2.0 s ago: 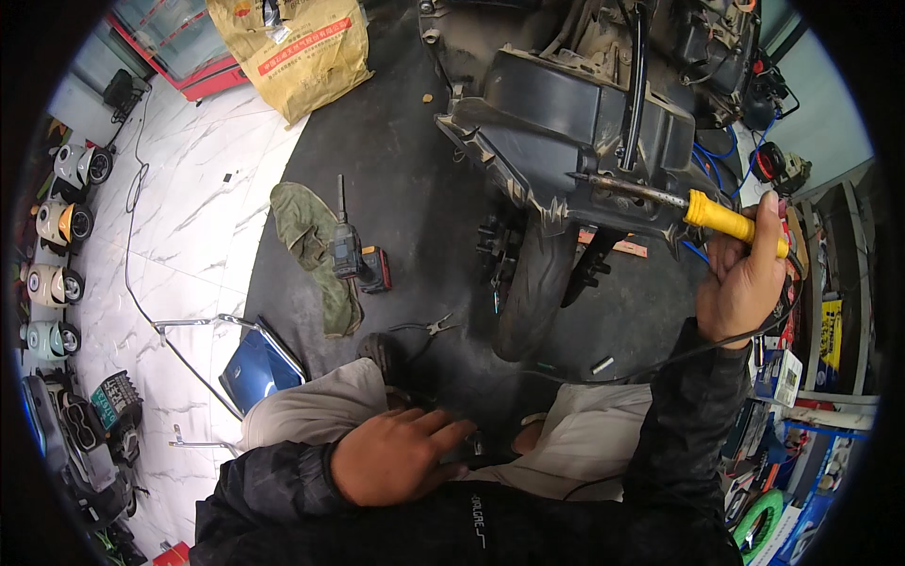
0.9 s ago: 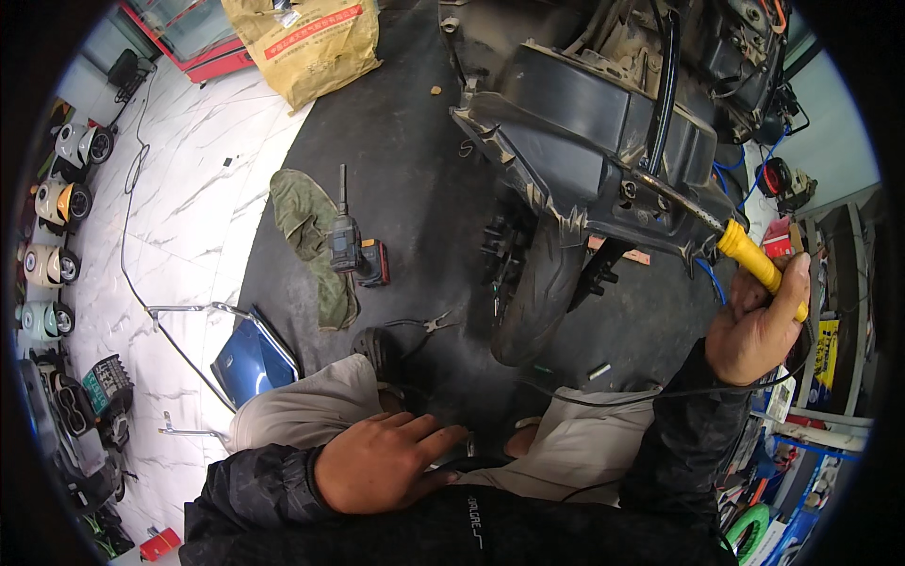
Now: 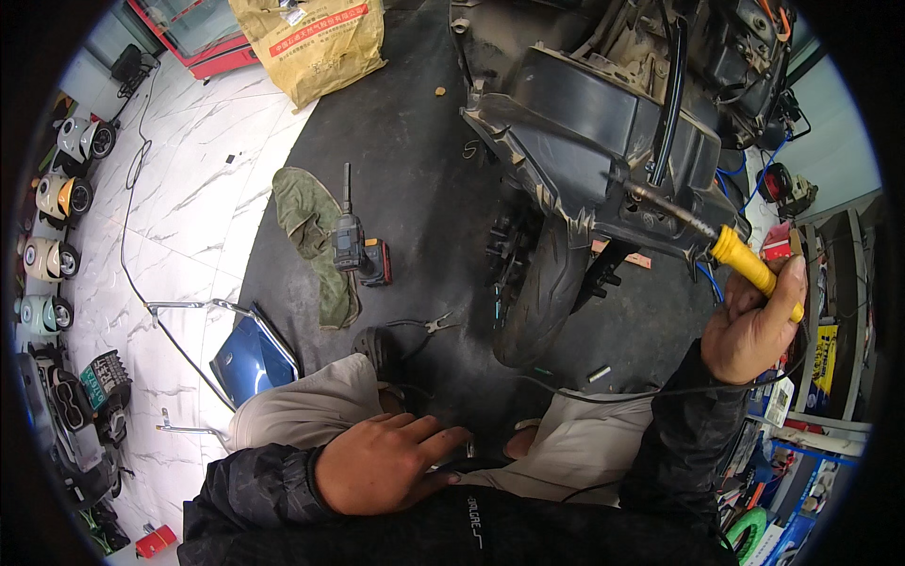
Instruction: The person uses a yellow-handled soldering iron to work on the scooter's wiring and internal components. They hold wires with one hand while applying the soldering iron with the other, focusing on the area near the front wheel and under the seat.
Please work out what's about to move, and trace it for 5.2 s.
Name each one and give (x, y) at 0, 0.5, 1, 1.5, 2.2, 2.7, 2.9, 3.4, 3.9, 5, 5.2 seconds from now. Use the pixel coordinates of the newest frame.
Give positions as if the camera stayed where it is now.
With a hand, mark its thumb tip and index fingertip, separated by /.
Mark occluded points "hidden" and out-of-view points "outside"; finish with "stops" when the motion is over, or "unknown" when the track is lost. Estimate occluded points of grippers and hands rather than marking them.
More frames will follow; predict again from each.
yellow-handled soldering iron: (727, 245) (730, 248) (736, 254) (744, 255) (733, 251) (715, 246) (716, 245) (715, 248) (708, 261) (757, 228) (758, 229)
left hand: (456, 482)/(464, 434) (456, 481)/(465, 436) (463, 486)/(478, 437) (464, 479)/(472, 439) (465, 483)/(477, 433) (459, 481)/(473, 433) (460, 482)/(472, 432) (457, 482)/(472, 431) (456, 483)/(471, 432) (455, 453)/(463, 415) (459, 451)/(469, 412)
right hand: (797, 265)/(772, 274) (806, 287)/(780, 286) (820, 294)/(800, 291) (826, 312)/(809, 307) (824, 304)/(802, 301) (805, 289)/(784, 291) (804, 290)/(783, 292) (804, 295)/(781, 298) (806, 297)/(780, 302) (805, 241)/(795, 268) (804, 243)/(796, 267)

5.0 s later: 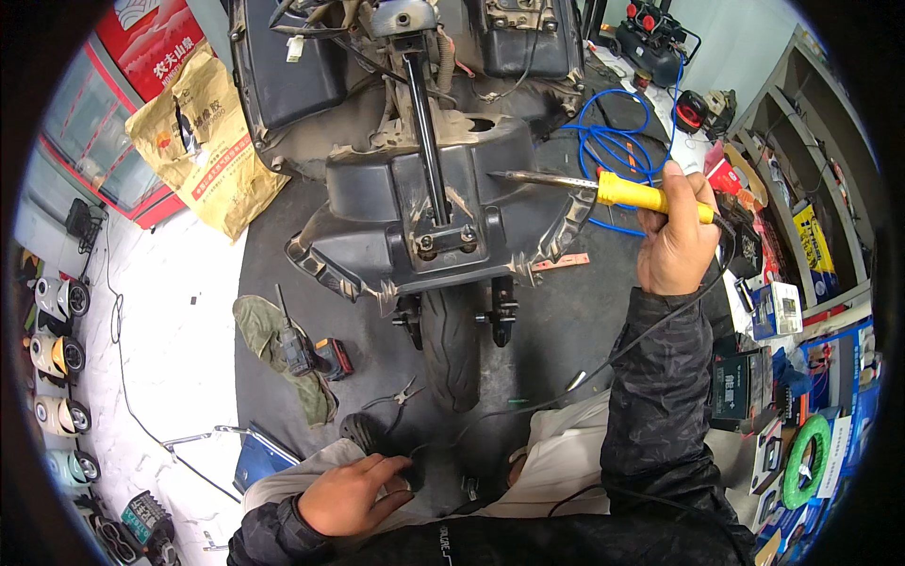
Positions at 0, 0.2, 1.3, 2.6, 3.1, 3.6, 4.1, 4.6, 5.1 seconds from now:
right hand: (673, 164)/(678, 198) (672, 167)/(679, 197) (676, 168)/(678, 199) (671, 177)/(673, 208) (671, 179)/(673, 211) (675, 179)/(674, 210) (674, 179)/(673, 208) (677, 183)/(677, 213) (679, 185)/(677, 216)

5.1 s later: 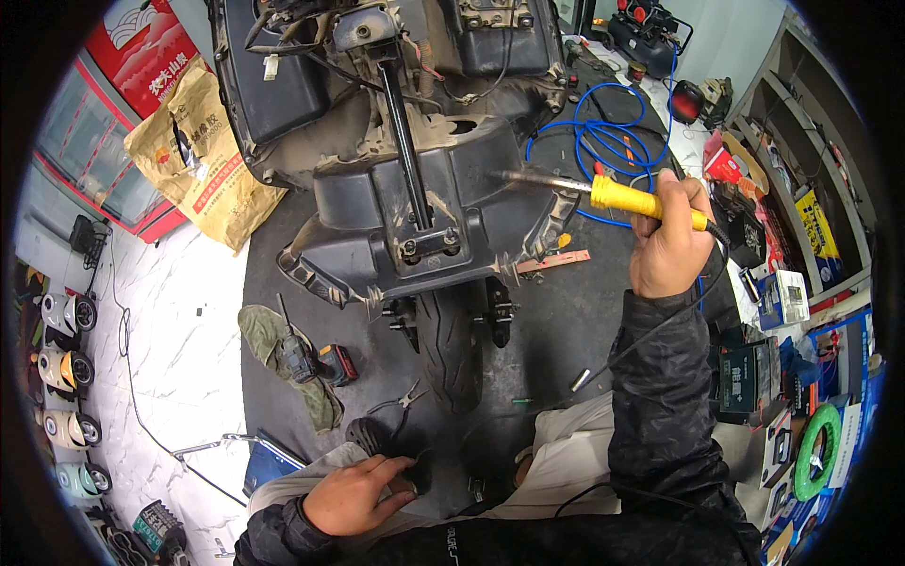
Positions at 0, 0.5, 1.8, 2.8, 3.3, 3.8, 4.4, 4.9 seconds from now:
yellow-handled soldering iron: (602, 191) (605, 181) (608, 189) (606, 188) (579, 194) (543, 202) (631, 253) (600, 260)
left hand: (411, 499)/(411, 463) (411, 498)/(411, 463) (409, 501)/(409, 466) (414, 503)/(413, 468) (451, 415)/(442, 401) (456, 466)/(450, 447) (392, 516)/(392, 486) (386, 521)/(387, 486)

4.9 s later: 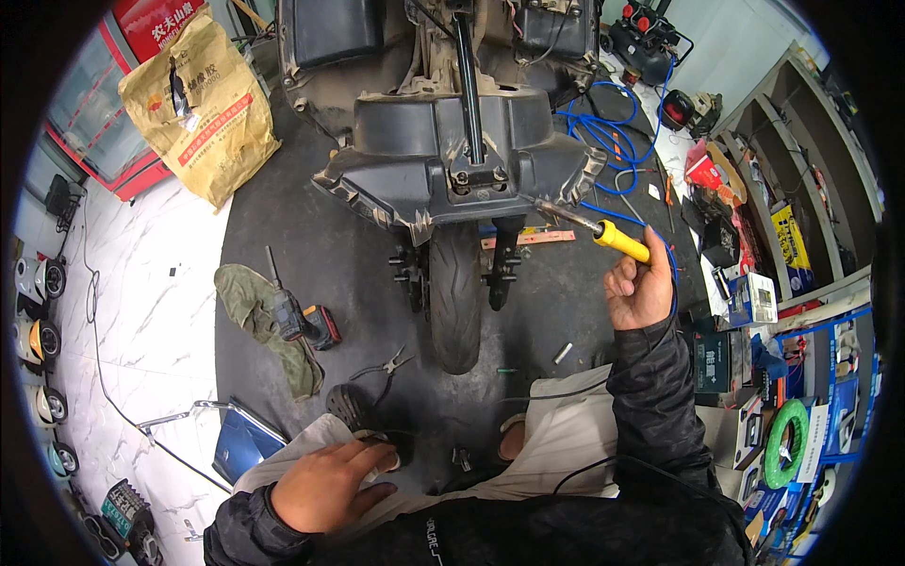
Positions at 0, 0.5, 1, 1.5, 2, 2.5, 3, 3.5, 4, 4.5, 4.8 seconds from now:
yellow-handled soldering iron: (607, 235) (591, 231) (602, 234) (590, 230) (603, 230) (609, 237) (634, 218) (598, 216) (588, 227) (597, 232) (608, 201)
left hand: (393, 494)/(392, 455) (396, 490)/(405, 453) (401, 495)/(400, 455) (396, 496)/(397, 457) (395, 498)/(400, 454) (395, 501)/(396, 463) (395, 500)/(397, 456) (393, 496)/(392, 455) (392, 496)/(391, 457) (392, 485)/(388, 451) (351, 225)/(348, 206)
right hand: (653, 229)/(633, 243) (636, 219)/(621, 245) (655, 225)/(637, 240) (654, 217)/(631, 237) (663, 218)/(644, 235) (664, 227)/(650, 247) (696, 233)/(664, 237) (639, 274)/(632, 241) (622, 281)/(622, 270) (638, 271)/(632, 265) (657, 240)/(639, 236)

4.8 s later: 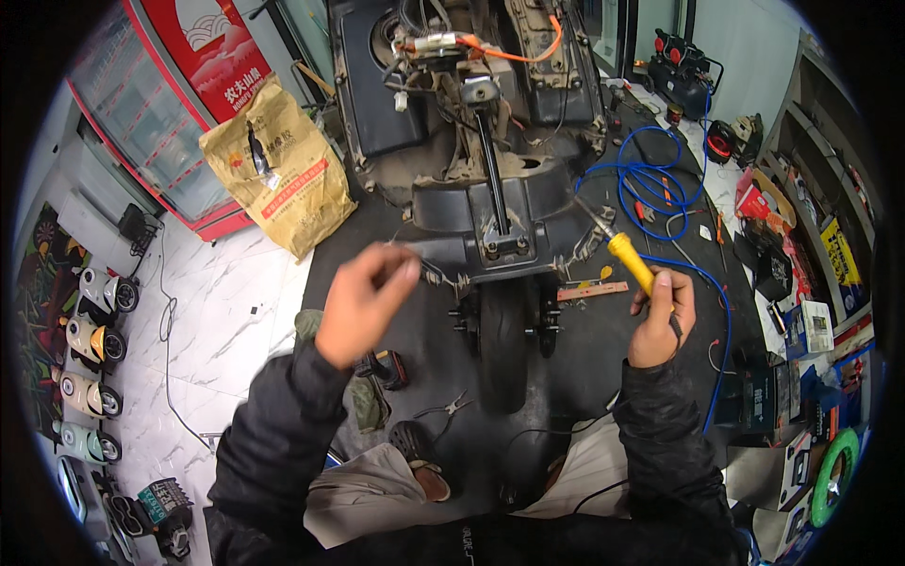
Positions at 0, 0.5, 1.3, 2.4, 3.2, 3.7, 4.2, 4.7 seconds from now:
yellow-handled soldering iron: (619, 246) (630, 245) (643, 254) (647, 258) (654, 281) (622, 307) (602, 307) (662, 200)
left hand: (416, 274)/(414, 260) (459, 115)/(459, 128) (438, 123)/(436, 143) (451, 134)/(444, 158) (438, 156)/(414, 185) (431, 380)/(403, 404) (428, 429)/(422, 420) (450, 415)/(447, 401)
right hand: (663, 275)/(650, 274) (671, 277)/(658, 271) (687, 282)/(671, 278) (689, 285)/(674, 284) (700, 296)/(680, 299) (672, 343)/(657, 321) (644, 366)/(646, 334) (656, 271)/(670, 242)

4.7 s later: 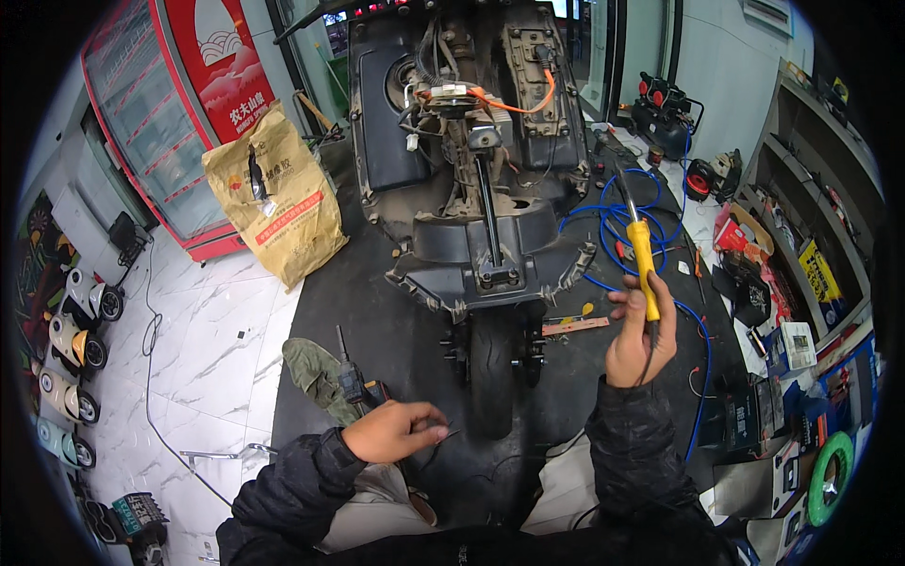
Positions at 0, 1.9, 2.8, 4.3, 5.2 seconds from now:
yellow-handled soldering iron: (638, 233) (668, 160) (660, 156) (664, 153) (651, 150)
thin black wire: (553, 153) (540, 124) (537, 130) (536, 147) (555, 119)
left hand: (444, 434)/(440, 422) (523, 143)/(521, 127) (525, 143)/(514, 143) (505, 191)/(506, 164) (531, 147)/(538, 128)
right hand: (633, 295)/(645, 269) (638, 186)/(638, 184) (631, 183)/(631, 180) (637, 183)/(634, 177) (626, 181)/(623, 177)

